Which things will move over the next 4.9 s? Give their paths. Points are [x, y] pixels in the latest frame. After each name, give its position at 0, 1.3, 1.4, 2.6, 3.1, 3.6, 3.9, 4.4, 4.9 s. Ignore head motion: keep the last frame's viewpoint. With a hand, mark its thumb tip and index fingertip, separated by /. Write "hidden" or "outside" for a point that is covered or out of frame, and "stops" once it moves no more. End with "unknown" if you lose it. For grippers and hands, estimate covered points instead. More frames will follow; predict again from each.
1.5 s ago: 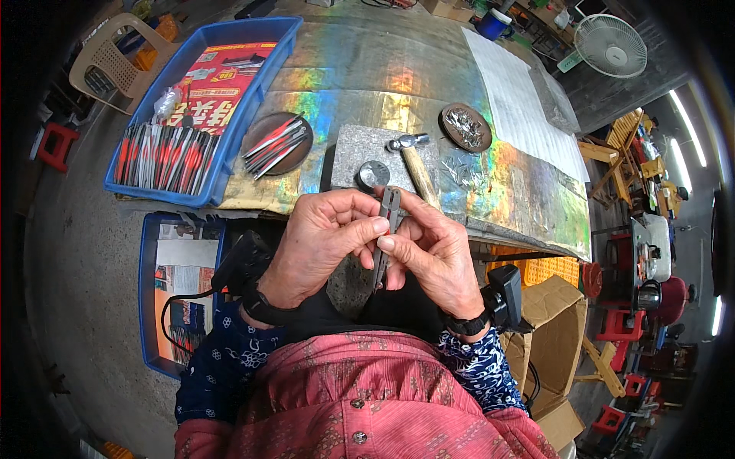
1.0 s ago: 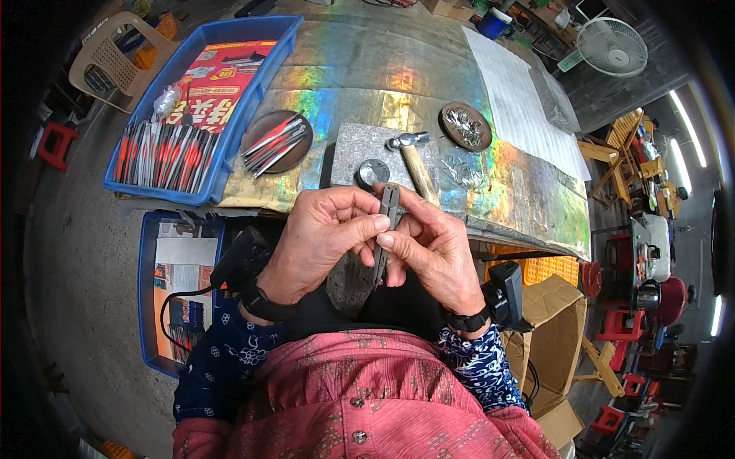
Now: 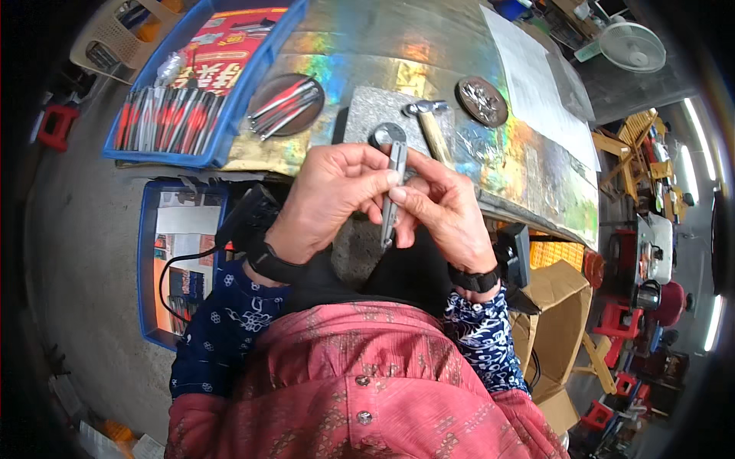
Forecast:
red and steel tweezer half: [389, 193] hidden hidden [323, 131] [354, 169] [364, 174] [366, 174] [365, 176] [368, 168]
red and steel tweezer half: hidden hidden hidden [343, 138] [381, 188] [391, 194] stops
left hand: [393, 174]/[396, 173] [292, 106]/[289, 96] [289, 106]/[286, 91] [349, 135]/[352, 131] [385, 179]/[388, 166] [394, 182]/[397, 175] [394, 185]/[398, 178] [395, 187]/[398, 181] [395, 178]/[394, 176]
right hand: [394, 188]/[388, 151] [390, 181]/[384, 155] [389, 181]/[382, 157] [391, 189]/[389, 151] [392, 203]/[397, 150] [394, 205]/[402, 152] [394, 206]/[403, 154] [396, 205]/[403, 151] [395, 196]/[396, 152]

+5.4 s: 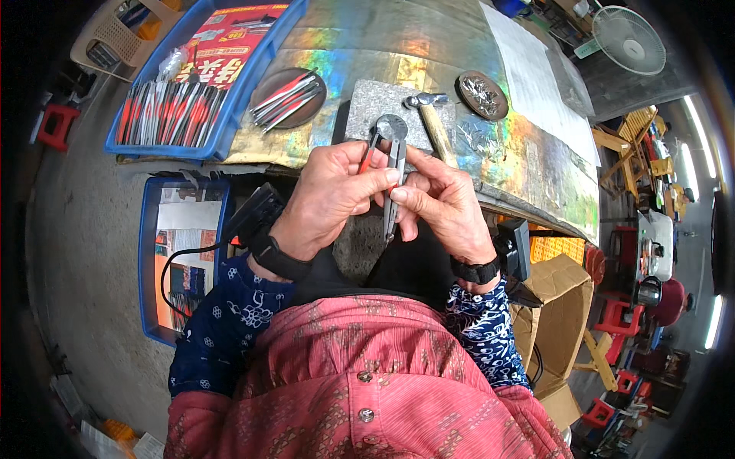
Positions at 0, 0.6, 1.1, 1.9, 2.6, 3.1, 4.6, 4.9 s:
red and steel tweezer half: [396, 189] [400, 208] [407, 217] [398, 210] [395, 214] [391, 212] [381, 179] [384, 176]
red and steel tweezer half: [365, 163] [375, 180] [380, 204] [369, 224] [352, 217] [352, 215] hidden hidden
red and steel tweezer half: [389, 188] [392, 207] [399, 214] [392, 210] [386, 211] [384, 209] [375, 186] [375, 186]
left hand: [396, 172]/[391, 173] [400, 193]/[398, 192] [403, 217]/[403, 218] [390, 231]/[387, 218] [385, 233]/[383, 230] [390, 225]/[384, 224] [282, 105]/[285, 91] [285, 93]/[290, 82]
right hand: [393, 192]/[391, 146] [407, 181]/[395, 161] [431, 197]/[417, 179] [419, 194]/[416, 177] [410, 191]/[406, 185] [399, 192]/[391, 183] [393, 159]/[390, 162] [393, 159]/[390, 163]

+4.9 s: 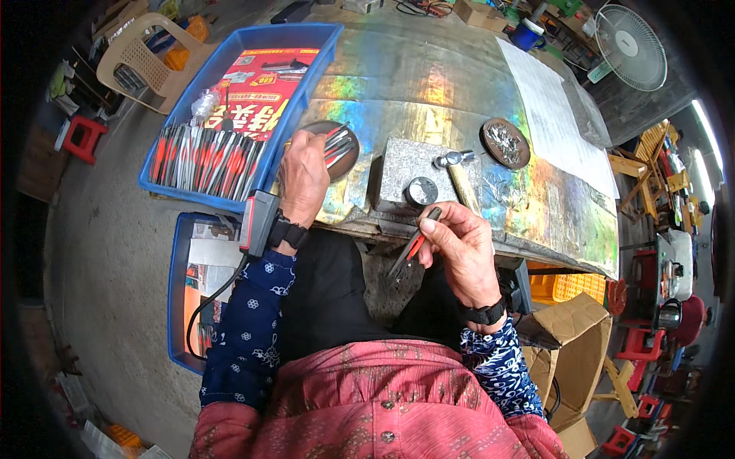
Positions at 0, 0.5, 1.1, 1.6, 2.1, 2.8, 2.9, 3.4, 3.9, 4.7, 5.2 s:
ball-peen hammer with wooden handle: [463, 186] [463, 186] [463, 186] [463, 186] [463, 186] [486, 181] [503, 135] [441, 68] [441, 63] [431, 90] [435, 93]
red and steel tweezer half: [417, 243] [426, 239] [479, 160] [473, 129] [472, 119] stops
red and steel tweezer half: hidden hidden [390, 159] [364, 141] [390, 126] stops
left hand: [319, 146]/[323, 135] [345, 160]/[345, 147] [379, 183]/[378, 181] [356, 157]/[351, 151] [380, 132]/[374, 133] stops
right hand: [424, 222]/[421, 224] [432, 213]/[429, 218] [488, 133]/[482, 133] [469, 106]/[475, 110] [468, 144]/[482, 150] [470, 170]/[478, 170] [496, 130]/[500, 133] [428, 71]/[425, 72] [432, 65]/[427, 71] [421, 89]/[428, 99] [425, 93]/[430, 100]

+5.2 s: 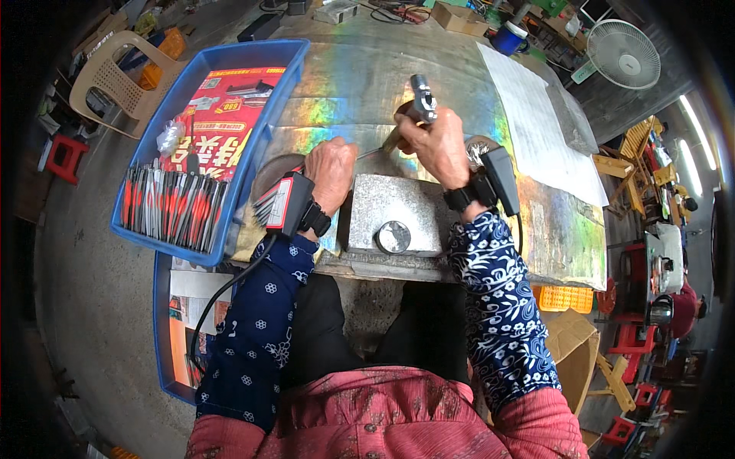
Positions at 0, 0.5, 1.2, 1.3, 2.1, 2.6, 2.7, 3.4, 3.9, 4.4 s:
ball-peen hammer with wooden handle: [408, 119] [382, 121] [442, 128] [448, 119] [433, 232] stops
red and steel tweezer half: [450, 144] [450, 144] [450, 144] [450, 144] [450, 144] [449, 143] [449, 143] [502, 143] [434, 257] [414, 287]
red and steel tweezer half: [359, 157] [364, 154] [371, 151] [369, 150] [353, 143] [348, 150] [349, 150] [358, 172] [385, 246] [401, 274]
left hand: [351, 155]/[347, 157] [350, 157]/[348, 157] [365, 154]/[359, 146] [365, 151]/[358, 145] [356, 148]/[358, 146] [353, 151]/[353, 148] [353, 150]/[353, 148] [360, 170]/[363, 166] [387, 238]/[392, 227] [401, 268]/[406, 256]
right hand: [398, 118]/[404, 124] [370, 118]/[378, 124] [424, 117]/[444, 127] [428, 114]/[449, 124] [458, 168]/[469, 169] [446, 137]/[456, 138] [445, 138]/[456, 139] [500, 143]/[496, 144] [417, 261]/[416, 222] [402, 288]/[411, 231]

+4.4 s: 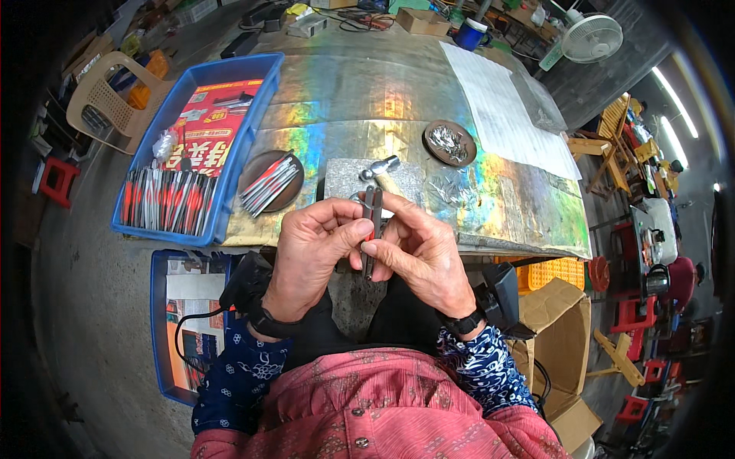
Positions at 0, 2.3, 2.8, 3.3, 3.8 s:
red and steel tweezer half: [374, 232] [393, 160] [402, 134] [395, 130] [396, 122]
red and steel tweezer half: [366, 231] [386, 159] [394, 132] [387, 128] [289, 164]
left hand: [365, 224]/[370, 215] [387, 140]/[389, 136] [399, 109]/[399, 111] [390, 111]/[392, 110] [290, 165]/[288, 163]
right hand: [369, 244]/[374, 196] [388, 159]/[386, 126] [399, 131]/[392, 107] [391, 131]/[386, 104] [391, 120]/[391, 117]

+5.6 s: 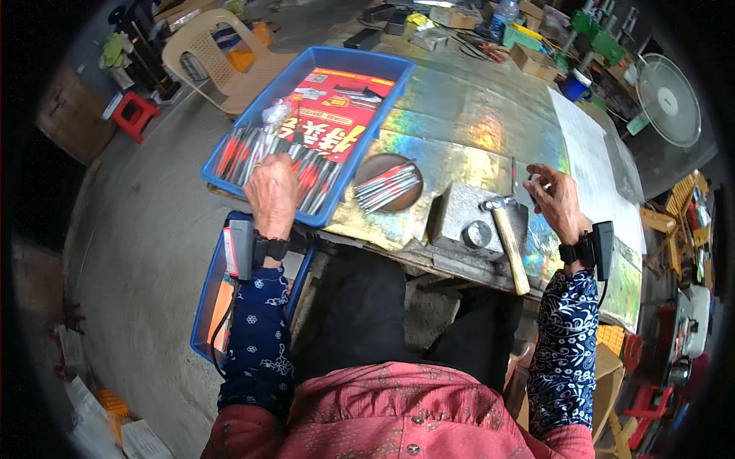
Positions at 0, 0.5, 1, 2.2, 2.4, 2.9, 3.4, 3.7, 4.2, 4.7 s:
red and steel tweezer half: hidden hidden [385, 186] [454, 204] [455, 206] [456, 207] [449, 200] [451, 200] [458, 224] [459, 228]
tiny metal piece: hidden hidden hidden hidden hidden hidden [538, 235] [531, 243] [486, 267] [483, 268]
left hand: [290, 172]/[285, 164] [285, 162]/[279, 154] [390, 185]/[392, 174] [455, 216]/[455, 206] [455, 218]/[456, 206] [456, 218]/[456, 206] [453, 213]/[453, 203] [460, 217]/[459, 207] [462, 233]/[467, 224] [467, 241]/[468, 228]
right hand: [525, 182]/[528, 171] [558, 232]/[558, 229] [548, 254]/[548, 250] [536, 251]/[542, 248] [535, 251]/[539, 246] [540, 250]/[540, 245] [540, 244]/[541, 238] [536, 247]/[534, 240] [492, 278]/[495, 259] [486, 278]/[493, 269]

